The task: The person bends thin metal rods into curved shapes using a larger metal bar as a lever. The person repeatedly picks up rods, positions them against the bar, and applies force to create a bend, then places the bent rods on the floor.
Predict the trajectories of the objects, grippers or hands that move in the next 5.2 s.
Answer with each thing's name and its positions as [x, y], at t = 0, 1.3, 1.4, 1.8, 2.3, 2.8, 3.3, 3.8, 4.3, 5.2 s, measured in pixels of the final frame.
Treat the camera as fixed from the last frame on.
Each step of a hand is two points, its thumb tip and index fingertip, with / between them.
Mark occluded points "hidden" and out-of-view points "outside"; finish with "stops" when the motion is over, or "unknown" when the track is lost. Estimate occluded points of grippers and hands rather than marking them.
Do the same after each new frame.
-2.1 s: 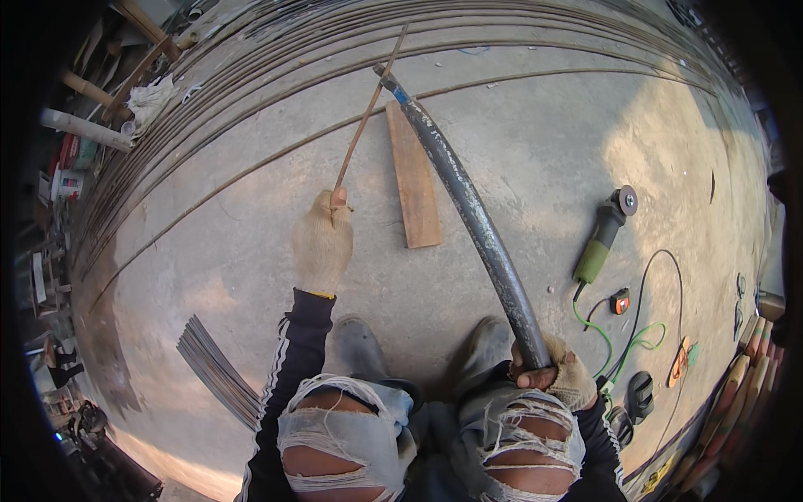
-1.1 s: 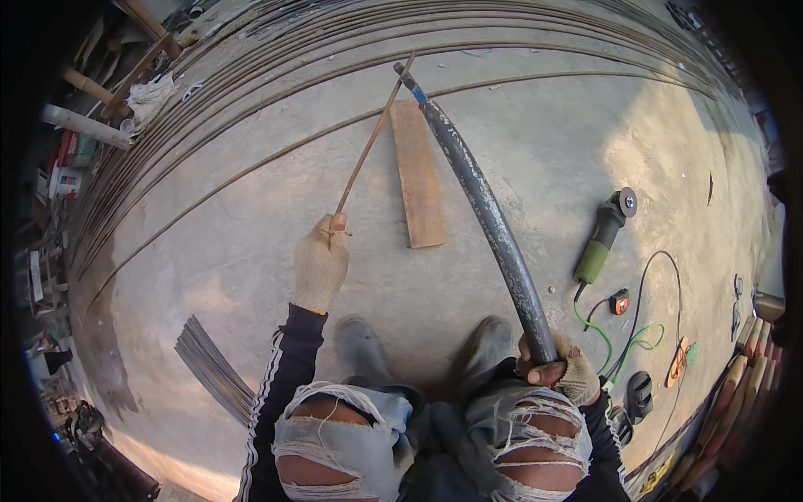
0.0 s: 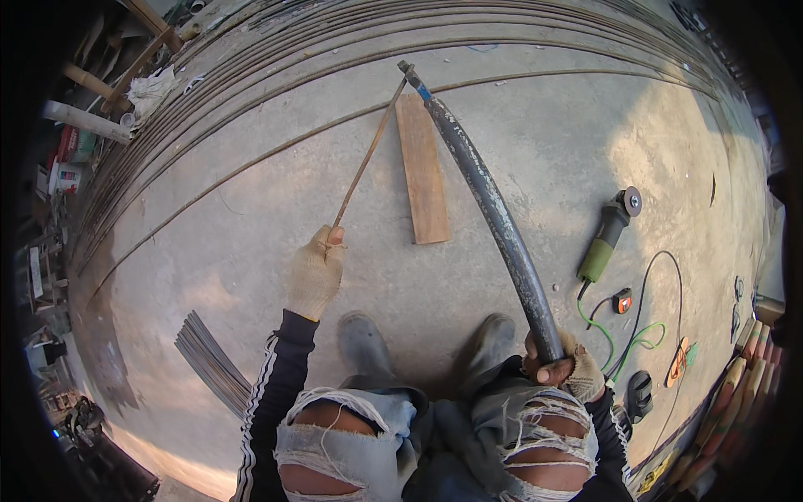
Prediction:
thin metal rod: [373, 146] [384, 108] [385, 106] [386, 103] [388, 112] [385, 115] [386, 79] [393, 72] [391, 81] [374, 124]
thick metal bending bar: [494, 210] [485, 210] [485, 209] [486, 211] [482, 217] [484, 220] [480, 211] [484, 211] stops
left hand: [340, 229]/[335, 248] [350, 194]/[350, 199] [352, 194]/[352, 199] [355, 192]/[355, 207] [367, 206]/[369, 226] [373, 209]/[374, 226] [360, 172]/[366, 177] [365, 162]/[376, 170] [366, 171]/[377, 181] [356, 174]/[371, 185]

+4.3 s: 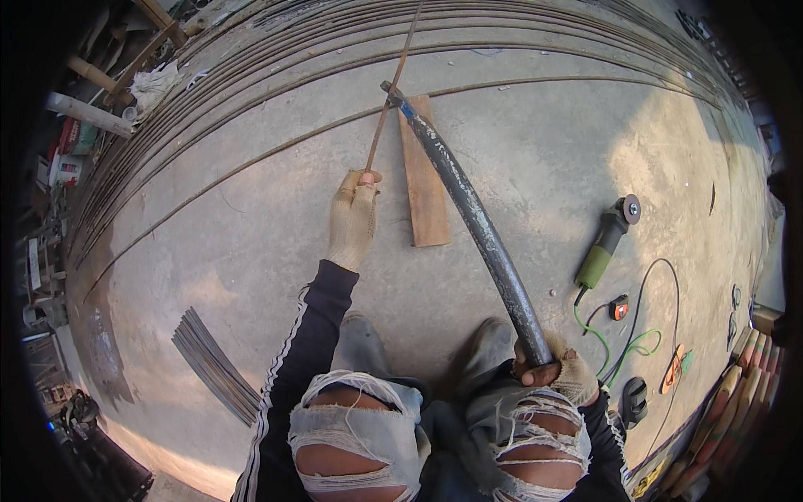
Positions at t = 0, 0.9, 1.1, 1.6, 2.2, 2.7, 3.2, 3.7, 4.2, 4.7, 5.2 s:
thin metal rod: [395, 84] [377, 127] [383, 123] [346, 152] [335, 192] [330, 190] [315, 163] [350, 115] [369, 116] [371, 116] [371, 127]
thick metal bending bar: [479, 222] [486, 222] [487, 218] [514, 248] [523, 252] [519, 254] [506, 234] [475, 228] [474, 229] [472, 225] [470, 232]
left hand: [368, 173]/[378, 184] [358, 176]/[372, 188] [370, 178]/[382, 189] [307, 198]/[307, 196] [358, 207]/[367, 220] [356, 184]/[361, 186] [321, 204]/[332, 199] [330, 194]/[342, 196] [333, 197]/[345, 204] [336, 201]/[344, 206] [335, 215]/[340, 217]
right hand: [517, 386]/[523, 358] [522, 385]/[528, 357] [520, 388]/[526, 357] [542, 370]/[545, 351] [540, 357]/[541, 347] [542, 354]/[543, 346] [538, 360]/[540, 347] [523, 369]/[523, 345] [525, 377]/[525, 350] [517, 379]/[516, 352] [513, 388]/[514, 360]

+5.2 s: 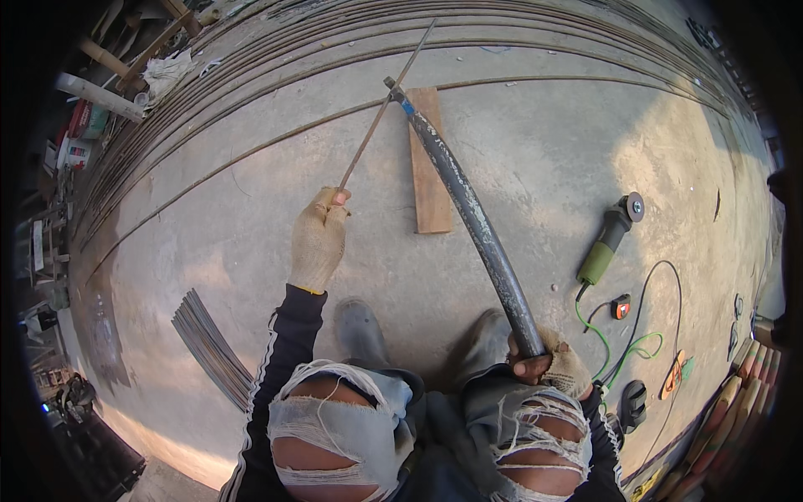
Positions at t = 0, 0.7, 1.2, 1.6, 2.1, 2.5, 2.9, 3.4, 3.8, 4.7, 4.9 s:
thin metal rod: [380, 113] [373, 116] [395, 106] [397, 119] [390, 128] [390, 126] [392, 132] [394, 139] [394, 146] [398, 140] [405, 138]
thick metal bending bar: [473, 216] [470, 222] [494, 208] [507, 208] [514, 202] [517, 204] [514, 205] [507, 211] [505, 214] [516, 207] [516, 204]
left hand: [341, 194]/[345, 198] [342, 208]/[349, 213] [341, 189]/[346, 192] [336, 206]/[342, 210] [326, 214]/[326, 205] [322, 212]/[320, 199] [337, 223]/[337, 213] [346, 240]/[348, 235] [353, 251]/[353, 246] [345, 224]/[351, 230] [355, 226]/[362, 236]
right hand: [512, 375]/[514, 347] [512, 379]/[517, 357] [526, 368]/[526, 343] [530, 365]/[531, 340] [532, 360]/[533, 335] [535, 359]/[535, 333] [531, 362]/[531, 336] [527, 368]/[526, 340] [525, 370]/[524, 343] [534, 363]/[535, 335] [533, 361]/[533, 336]

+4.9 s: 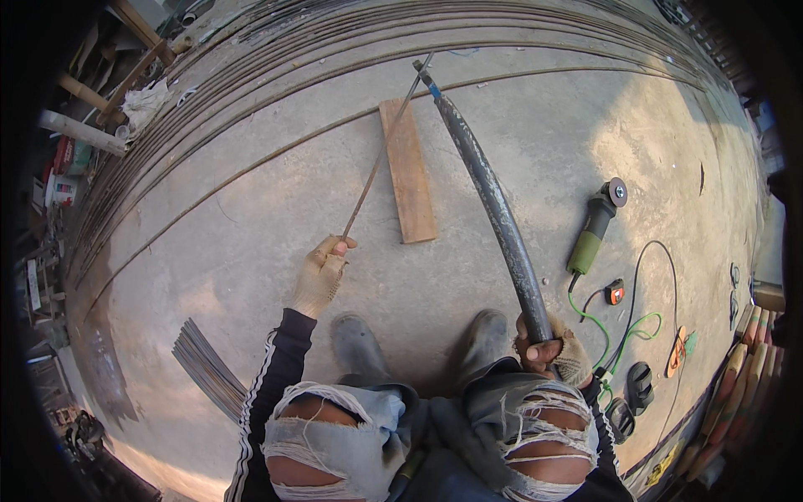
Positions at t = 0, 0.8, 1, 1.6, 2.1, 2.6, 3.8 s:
thin metal rod: [381, 151] [390, 106] [387, 76] [386, 71] [387, 72] [377, 76] [381, 96]
thick metal bending bar: [496, 205] [486, 210] [472, 210] [468, 206] [470, 211] [463, 215] [475, 205]
left hand: [341, 243]/[349, 251] [352, 191]/[360, 201] [354, 158]/[364, 171] [360, 147]/[364, 156] [364, 150]/[367, 163] [352, 161]/[363, 173] [342, 178]/[341, 176]
right hand: [528, 356]/[527, 332] [523, 355]/[522, 331] [518, 360]/[515, 334] [511, 359]/[514, 336] [509, 366]/[515, 342] [508, 359]/[511, 336] [520, 355]/[517, 329]

